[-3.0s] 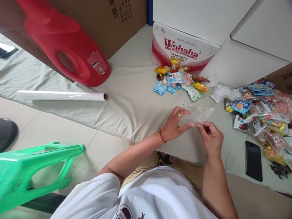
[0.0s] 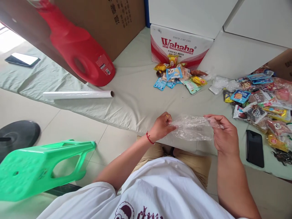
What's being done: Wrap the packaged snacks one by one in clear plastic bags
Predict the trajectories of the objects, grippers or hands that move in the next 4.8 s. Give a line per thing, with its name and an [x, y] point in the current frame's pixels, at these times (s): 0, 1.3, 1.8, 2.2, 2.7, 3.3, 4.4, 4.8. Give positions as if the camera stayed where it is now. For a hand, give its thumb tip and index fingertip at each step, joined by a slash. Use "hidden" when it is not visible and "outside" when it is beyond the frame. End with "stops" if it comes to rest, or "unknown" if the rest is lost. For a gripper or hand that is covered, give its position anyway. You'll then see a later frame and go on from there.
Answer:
clear plastic wrap sheet: [193, 128] [175, 116] [180, 121] [180, 123] [182, 127] [181, 122] stops
yellow snack packet: [199, 80] [199, 80] [199, 80] [199, 80] [199, 80] [199, 80] [182, 110] [177, 116]
left hand: [177, 126]/[168, 125] [159, 102]/[158, 103] [156, 98]/[152, 94] [169, 136]/[170, 135] [159, 134]/[159, 137] [168, 112]/[166, 102] [165, 109]/[166, 102] [166, 110]/[166, 102]
right hand: [209, 119]/[208, 121] [194, 126]/[189, 125] [204, 139]/[198, 137] [204, 136]/[200, 135] [212, 137]/[208, 136] [207, 109]/[208, 110] [188, 117]/[185, 110] [186, 122]/[182, 112]

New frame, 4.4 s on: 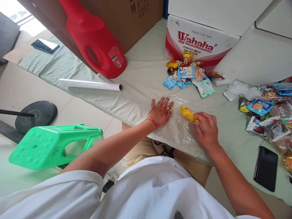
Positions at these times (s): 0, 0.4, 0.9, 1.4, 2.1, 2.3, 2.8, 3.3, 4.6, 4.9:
clear plastic wrap sheet: [185, 127] [185, 127] [185, 127] [185, 127] [187, 118] [185, 115] [187, 113] [185, 114] [189, 121] [188, 119]
yellow snack packet: [189, 114] [183, 119] [182, 118] [181, 118] [182, 118] [182, 118] [182, 118] [184, 118] [181, 117] [186, 118]
left hand: [171, 110]/[173, 102] [172, 111]/[174, 102] [172, 110]/[174, 102] [171, 110]/[173, 101] [158, 136]/[162, 132] [160, 123]/[162, 124] [162, 101]/[162, 96] [175, 118]/[180, 116] [175, 112]/[174, 111] [181, 117]/[187, 116]
right hand: [195, 123]/[193, 114] [192, 127]/[189, 116] [192, 117]/[189, 112] [190, 126]/[188, 119] [205, 140]/[201, 138] [210, 123]/[208, 123] [209, 108]/[209, 104] [188, 101]/[186, 101] [183, 127]/[174, 121] [189, 129]/[180, 126]

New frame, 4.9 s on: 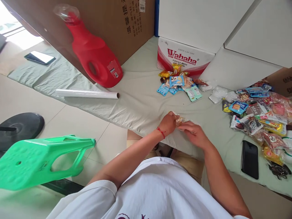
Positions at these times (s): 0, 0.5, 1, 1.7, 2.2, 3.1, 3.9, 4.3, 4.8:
clear plastic wrap sheet: [181, 121] [184, 125] [179, 121] [180, 130] [198, 129] [228, 116] stops
yellow snack packet: [179, 120] [179, 122] [179, 121] [180, 130] [198, 129] [227, 116] stops
clear plastic wrap sheet: [218, 94] [218, 94] [218, 94] [218, 94] [218, 94] [218, 94] [208, 107] [187, 111] [184, 111]
crumpled clear plastic wad: hidden hidden hidden hidden hidden [218, 97] [206, 109] [211, 107] [211, 107]
left hand: [175, 119]/[180, 119] [178, 121]/[172, 114] [184, 131]/[187, 126] [176, 121]/[176, 126] [166, 120]/[166, 121] [152, 116]/[153, 117] [152, 117]/[153, 118] [179, 108]/[180, 110] [183, 111]/[181, 113]
right hand: [182, 130]/[174, 127] [193, 126]/[195, 128] [188, 124]/[183, 123] [186, 127]/[182, 128] [202, 133]/[204, 131] [226, 125]/[228, 118] [208, 110]/[209, 110] [190, 113]/[190, 112] [183, 119]/[183, 116]

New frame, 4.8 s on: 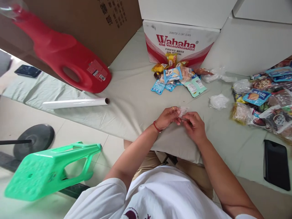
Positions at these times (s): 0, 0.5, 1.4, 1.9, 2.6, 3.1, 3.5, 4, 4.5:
clear plastic wrap sheet: [182, 114] [187, 113] [193, 129] [191, 131] [195, 134] [191, 133] [190, 131] [188, 127] [193, 131]
left hand: [182, 113]/[181, 115] [181, 113]/[177, 114] [179, 114]/[175, 114] [187, 119]/[187, 109] [185, 121]/[184, 120] [181, 117]/[181, 118] [186, 118]/[183, 117] [187, 117]/[182, 117] [197, 124]/[193, 127]
right hand: [183, 121]/[182, 118] [197, 115]/[198, 116] [204, 119]/[203, 119] [199, 123]/[198, 126] [208, 117]/[199, 122] [206, 118]/[202, 119] [199, 124]/[195, 124] [206, 119]/[203, 119] [198, 124]/[196, 126]

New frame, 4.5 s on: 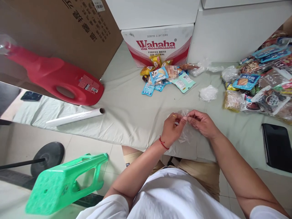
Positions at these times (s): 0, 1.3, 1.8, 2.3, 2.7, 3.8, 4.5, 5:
clear plastic wrap sheet: [185, 126] [161, 134] [169, 136] [175, 132] [173, 128] stops
light blue snack packet: [159, 75] [159, 75] [159, 75] [159, 75] [159, 75] [162, 81] [172, 121] [172, 123]
left hand: [187, 118]/[184, 121] [144, 117]/[143, 120] [144, 117]/[144, 122] [132, 127]/[137, 126] [164, 124]/[165, 114] [157, 121]/[157, 110] stops
right hand: [187, 118]/[187, 120] [183, 144]/[176, 142] [195, 116]/[199, 120] [196, 111]/[201, 114] [193, 118]/[193, 107] [165, 82]/[165, 80] [172, 127]/[167, 116] [178, 133]/[173, 121]

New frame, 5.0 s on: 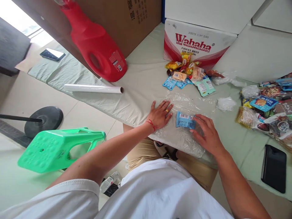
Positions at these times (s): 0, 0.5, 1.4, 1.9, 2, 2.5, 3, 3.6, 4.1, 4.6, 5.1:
clear plastic wrap sheet: [189, 123] [189, 123] [182, 113] [183, 114] [184, 114] [185, 112] [186, 118] [186, 121] [184, 122] [185, 123] [191, 125]
left hand: [172, 114]/[174, 105] [166, 127]/[171, 118] [160, 108]/[160, 111] [177, 128]/[185, 124] [180, 127]/[189, 120] [180, 127]/[187, 120] [174, 119]/[183, 115] [172, 113]/[174, 111] [163, 103]/[164, 106] [172, 114]/[169, 112] [180, 121]/[187, 121]
right hand: [192, 130]/[191, 118] [206, 154]/[203, 145] [205, 113]/[205, 115] [206, 106]/[207, 106] [195, 100]/[194, 96] [186, 102]/[185, 102] [188, 110]/[187, 110] [182, 126]/[178, 127] [182, 135]/[176, 129] [184, 137]/[173, 131] [187, 140]/[175, 133]

